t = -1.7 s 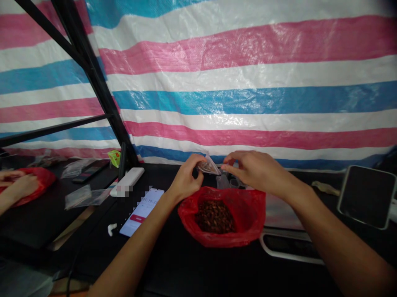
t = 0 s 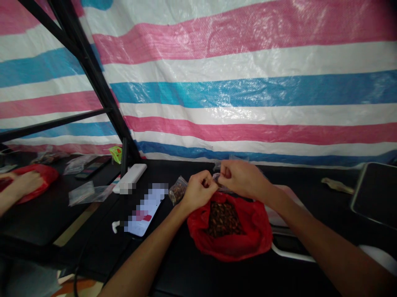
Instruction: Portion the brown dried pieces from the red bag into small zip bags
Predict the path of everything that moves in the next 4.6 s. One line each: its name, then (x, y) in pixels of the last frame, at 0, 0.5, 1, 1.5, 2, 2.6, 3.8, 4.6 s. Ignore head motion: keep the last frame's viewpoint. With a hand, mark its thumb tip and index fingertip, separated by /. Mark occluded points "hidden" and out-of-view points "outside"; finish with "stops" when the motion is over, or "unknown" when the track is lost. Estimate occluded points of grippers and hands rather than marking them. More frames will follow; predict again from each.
small clear zip bag: (219, 177) (223, 173) (227, 193) (231, 199) (230, 200) (226, 199) (240, 163) (238, 162)
small clear zip bag: (177, 191) (177, 191) (177, 191) (177, 191) (177, 191) (177, 191) hidden (211, 176)
left hand: (215, 181)/(209, 187) (215, 190)/(216, 194) (225, 191)/(228, 181) (233, 226)/(239, 204) (233, 228)/(237, 215) (230, 219)/(235, 210) (192, 182)/(197, 180) (218, 176)/(210, 171)
right hand: (221, 177)/(224, 180) (217, 168)/(215, 158) (227, 191)/(217, 182) (230, 195)/(225, 187) (233, 197)/(227, 192) (227, 191)/(225, 191) (236, 166)/(237, 164) (216, 179)/(216, 185)

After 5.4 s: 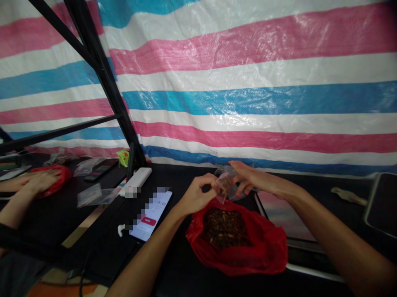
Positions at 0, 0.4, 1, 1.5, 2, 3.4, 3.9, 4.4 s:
red plastic bag of brown dried pieces: (234, 237) (234, 237) (234, 237) (234, 237) (234, 237) (234, 234) (232, 229) (227, 228)
small clear zip bag: (226, 185) (228, 192) (230, 200) (230, 202) (230, 176) stops
left hand: (223, 188)/(217, 197) (217, 184)/(213, 196) (231, 226)/(239, 202) (231, 218)/(235, 208) (221, 189)/(229, 192) (210, 215)/(212, 193) (203, 228)/(210, 211) (201, 213)/(208, 200)
right hand: (226, 166)/(224, 170) (227, 180)/(224, 179) (230, 199)/(223, 194) (236, 197)/(225, 195) (233, 166)/(229, 161) (255, 222)/(243, 228) (250, 217)/(237, 214) unknown

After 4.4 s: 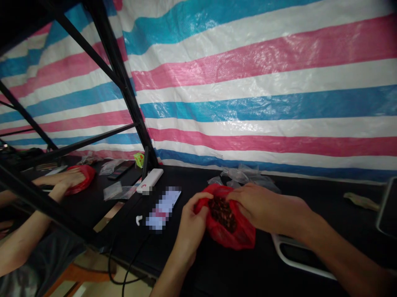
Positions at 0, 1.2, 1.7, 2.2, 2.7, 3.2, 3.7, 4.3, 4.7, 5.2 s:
red plastic bag of brown dried pieces: (226, 217) (230, 229) (226, 214) (226, 215) (225, 214) (232, 222) (237, 226) (229, 224) stops
small clear zip bag: (235, 176) (235, 176) (235, 176) (235, 176) (235, 176) (235, 176) (235, 176) (235, 174) (227, 173) (212, 179)
left hand: (207, 208)/(213, 197) (206, 224)/(208, 198) (204, 219)/(204, 197) (203, 216)/(203, 193) (198, 215)/(200, 192) (206, 221)/(211, 205) (221, 209)/(222, 209) (217, 164)/(217, 171) (225, 175)/(223, 169) (210, 167)/(213, 172)

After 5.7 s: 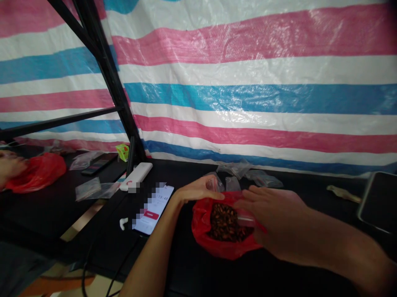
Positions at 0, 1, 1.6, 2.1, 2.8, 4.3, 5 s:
small clear zip bag: (213, 183) (213, 184) (212, 183) (214, 183) (222, 190) (209, 192) (213, 188)
small translucent pink scoop: (246, 219) (231, 207) (232, 207) (231, 190) (231, 189) (233, 212) (233, 208)
left hand: (225, 198)/(218, 190) (216, 200)/(218, 191) (220, 199)/(218, 188) (224, 190)/(221, 186) (236, 199)/(235, 191) (219, 205)/(214, 199) (228, 193)/(221, 195)
right hand: (254, 217)/(237, 210) (239, 214)/(233, 212) (231, 212)/(227, 204) (235, 197)/(233, 188) (234, 194)/(226, 181) (238, 216)/(227, 207) (237, 214)/(228, 205)

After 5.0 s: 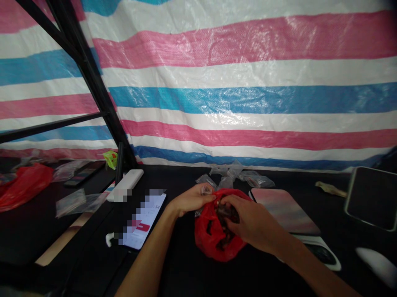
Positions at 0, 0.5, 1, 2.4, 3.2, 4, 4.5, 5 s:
small clear zip bag: (205, 192) (207, 187) (216, 195) (209, 189) (216, 193) (214, 191) (205, 198) (203, 188)
small translucent pink scoop: (227, 211) (228, 196) (224, 194) (228, 202) (225, 192) (233, 188) (228, 211) (227, 210)
left hand: (220, 196)/(214, 198) (222, 189)/(216, 191) (229, 202)/(223, 197) (221, 194)/(216, 192) (231, 198)/(225, 194) (227, 195)/(220, 194) (212, 212)/(209, 201) (210, 200)/(210, 193)
right hand: (231, 218)/(222, 208) (232, 202)/(227, 194) (227, 200)/(219, 187) (231, 208)/(228, 204) (231, 195)/(223, 186) (235, 191)/(231, 184) (231, 216)/(224, 209) (231, 216)/(221, 207)

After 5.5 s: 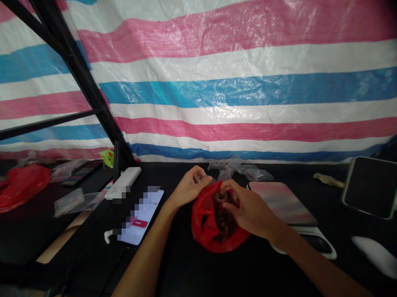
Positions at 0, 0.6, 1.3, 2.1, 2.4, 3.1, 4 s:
red plastic bag of brown dried pieces: (219, 218) (224, 226) stops
small clear zip bag: (198, 177) (214, 188) (214, 188) (221, 199) (227, 200) (223, 190) (228, 177)
small translucent pink scoop: (224, 196) (222, 185) (226, 180) (251, 186) (251, 186) (257, 188) hidden
left hand: (215, 177)/(207, 179) (232, 198)/(223, 188) (230, 196)/(223, 187) (217, 199)/(229, 201) (220, 200)/(231, 199) (231, 195)/(228, 192) (232, 194)/(222, 174)
right hand: (228, 202)/(222, 193) (232, 190)/(218, 180) (231, 187)/(223, 175) (237, 179)/(234, 181) (238, 177)/(235, 180) (242, 181)/(236, 180) (242, 172)/(241, 171)

